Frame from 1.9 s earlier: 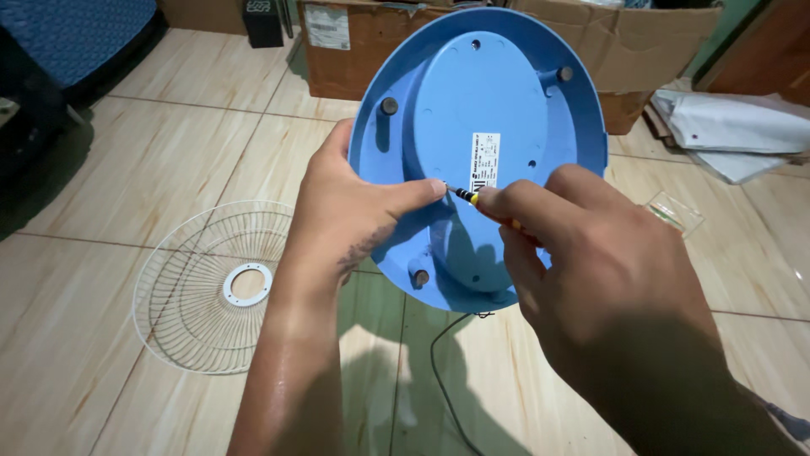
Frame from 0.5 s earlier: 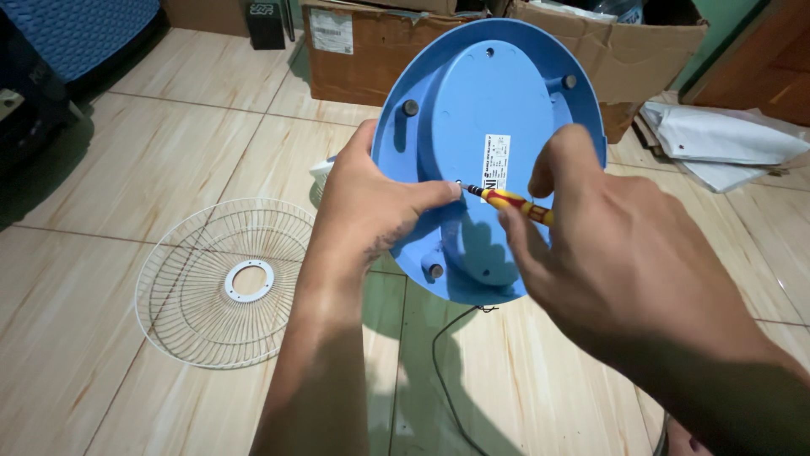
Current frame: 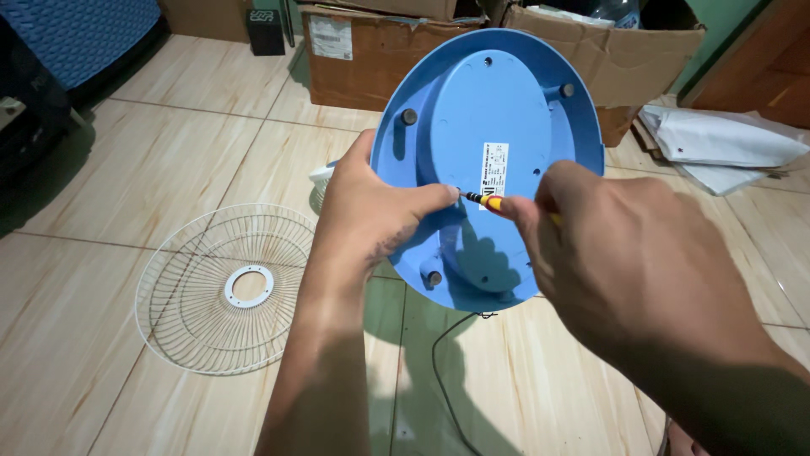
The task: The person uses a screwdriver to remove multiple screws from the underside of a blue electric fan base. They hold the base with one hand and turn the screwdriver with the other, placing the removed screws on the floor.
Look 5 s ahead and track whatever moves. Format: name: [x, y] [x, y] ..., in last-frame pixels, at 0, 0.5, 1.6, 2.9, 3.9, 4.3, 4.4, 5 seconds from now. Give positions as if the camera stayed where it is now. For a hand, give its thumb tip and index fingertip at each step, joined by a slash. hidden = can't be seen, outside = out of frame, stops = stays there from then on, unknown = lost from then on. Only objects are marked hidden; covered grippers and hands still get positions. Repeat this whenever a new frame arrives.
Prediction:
left hand: [451, 192]/[412, 139] [449, 193]/[410, 140] [441, 185]/[426, 163] [444, 185]/[431, 164] [444, 192]/[431, 182] stops
right hand: [513, 217]/[558, 222] [519, 222]/[567, 232] [512, 228]/[557, 248] [500, 229]/[545, 221] [507, 220]/[541, 217] [505, 222]/[544, 246] [507, 229]/[547, 258] [499, 218]/[546, 257]

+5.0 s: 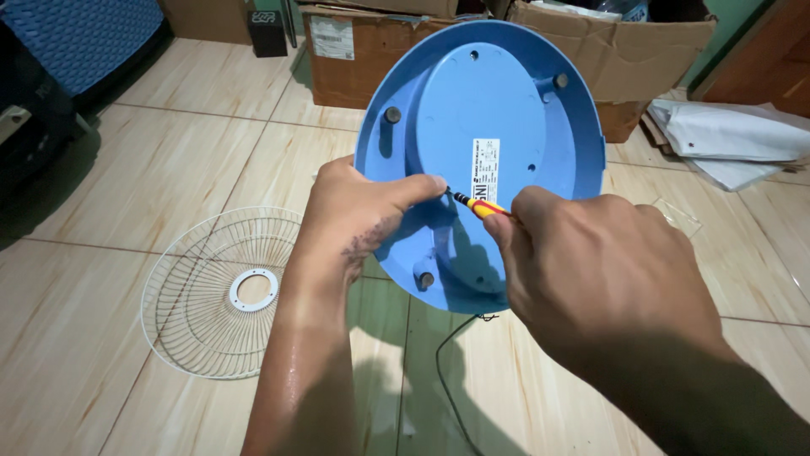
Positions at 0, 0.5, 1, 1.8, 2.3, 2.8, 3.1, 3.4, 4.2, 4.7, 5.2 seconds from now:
blue electric fan base: [478, 166] [473, 167] [480, 174] [475, 181] [462, 180] [448, 181] [441, 178] [417, 197] hidden hidden [374, 214]
yellow and red screwdriver: [495, 213] [481, 210] [486, 214] [476, 212] [512, 226] [572, 215] [560, 210] [548, 210] [546, 298] [558, 309] [558, 309]
small silver screw: [447, 190] [442, 191] [448, 196] [442, 201] [427, 194] [417, 196] [410, 191] [396, 222] hidden hidden hidden
left hand: [436, 186]/[421, 187] [431, 184]/[416, 180] [436, 186]/[419, 190] [431, 189]/[418, 183] [416, 174]/[403, 168] [413, 162]/[388, 162] [415, 150]/[355, 104] [448, 125]/[405, 87] unknown
right hand: [495, 221]/[544, 260] [494, 222]/[533, 259] [496, 231]/[529, 226] [478, 214]/[506, 223] [508, 226]/[509, 220] [537, 212]/[546, 191] [534, 215]/[532, 197] [556, 221]/[531, 211] [558, 283]/[567, 287] [565, 259]/[575, 257] [580, 244]/[578, 248]

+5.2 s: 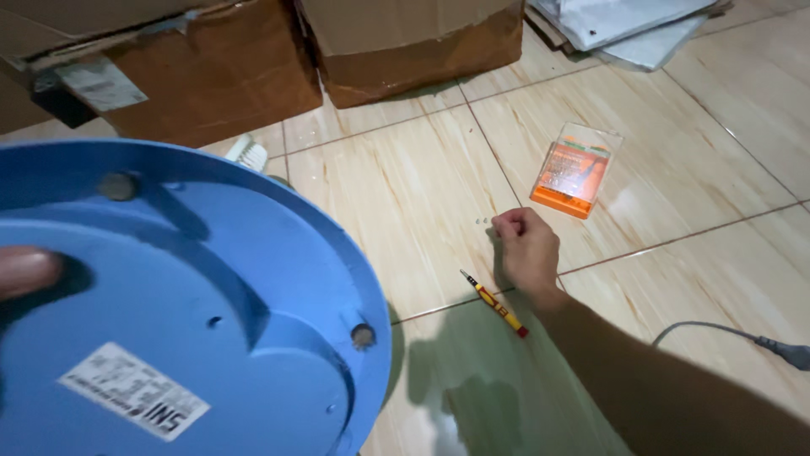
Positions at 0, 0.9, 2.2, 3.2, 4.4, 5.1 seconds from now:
blue electric fan base: [158, 348] [137, 397] [134, 379] [141, 387] stops
small silver screw: hidden outside [89, 431] [99, 431] stops
small silver screw: [494, 225] hidden [109, 431] [106, 442] [117, 424] hidden
left hand: [110, 253]/[80, 215] [25, 262]/[23, 197] [10, 234]/[2, 164] [16, 244]/[7, 175] [17, 246]/[11, 178] [25, 245]/[1, 171]
right hand: [494, 219]/[497, 223] [192, 359]/[207, 315] [126, 440]/[122, 417] outside/[132, 429] [123, 444]/[135, 415] [168, 389]/[210, 354]

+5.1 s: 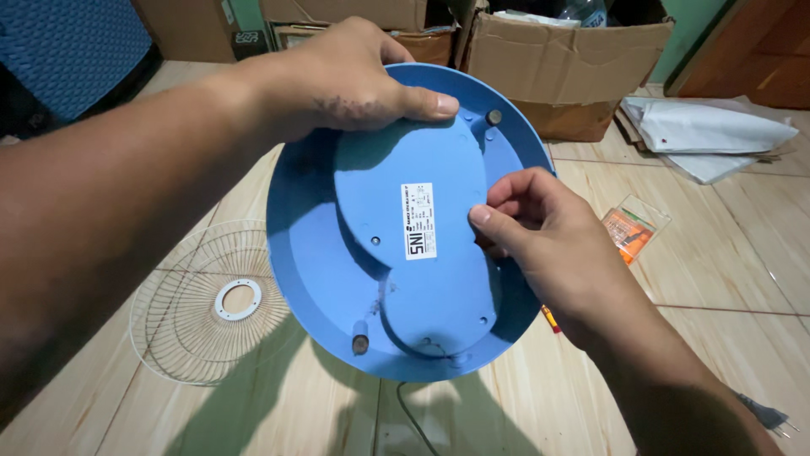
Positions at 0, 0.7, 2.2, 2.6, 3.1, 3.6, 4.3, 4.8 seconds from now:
right hand: [473, 211]/[483, 209] [474, 217]/[480, 204] [484, 220]/[492, 211] [485, 221]/[492, 208] [474, 208]/[488, 197] [476, 213]/[496, 195] [482, 215]/[487, 208] [535, 194]/[538, 184]

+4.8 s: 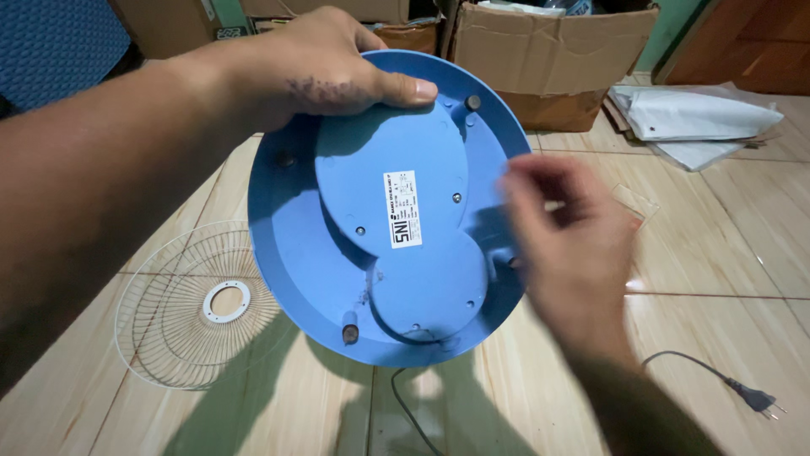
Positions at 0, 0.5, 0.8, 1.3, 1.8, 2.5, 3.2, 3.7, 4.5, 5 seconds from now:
yellow and red screwdriver: hidden [536, 300] [524, 303] [593, 219] [572, 238] [543, 252] [536, 248] [533, 246] [514, 227] [505, 220]
left hand: [426, 104]/[390, 79] [417, 103]/[374, 56] [416, 99]/[372, 67] [419, 99]/[369, 58] [423, 89]/[374, 54] [425, 94]/[372, 62] [427, 98]/[379, 50] [429, 93]/[380, 56] [423, 86]/[378, 66] [425, 91]/[383, 66]
right hand: [514, 184]/[518, 175] [529, 317]/[544, 295] [524, 314]/[532, 307] [584, 241]/[592, 229] [583, 264]/[591, 220] [539, 270]/[548, 234] [531, 264]/[540, 237] [530, 262]/[535, 233] [513, 250]/[518, 224] [501, 242]/[534, 220]

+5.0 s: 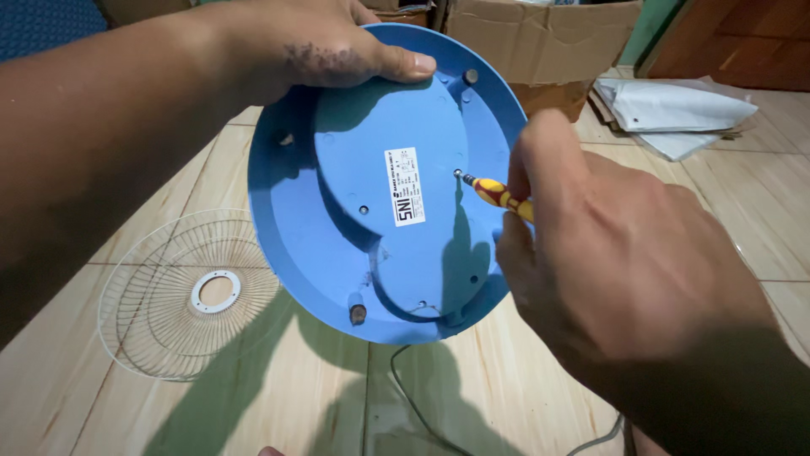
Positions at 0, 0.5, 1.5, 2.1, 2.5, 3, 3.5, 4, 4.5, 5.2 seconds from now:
blue electric fan base: [395, 184] [399, 188] [399, 190] [397, 190] [401, 191] [398, 190] [399, 194] [397, 198] stops
small silver screw: [363, 210] [368, 212] [373, 214] [372, 213] [377, 216] [374, 214] [374, 220] stops
left hand: [426, 73]/[381, 49] [428, 77]/[389, 56] [429, 80]/[387, 69] [429, 79]/[384, 63] [432, 81]/[391, 68] [432, 82]/[387, 68] [433, 89]/[401, 76] [437, 93]/[402, 79] stops
right hand: [506, 223]/[539, 201] [524, 220]/[570, 213] [524, 210]/[558, 219] [512, 216]/[540, 207] [529, 215]/[556, 223] [505, 204]/[540, 204] [496, 201]/[541, 186] [496, 206]/[539, 221] [498, 205]/[542, 217] [491, 208]/[545, 223]

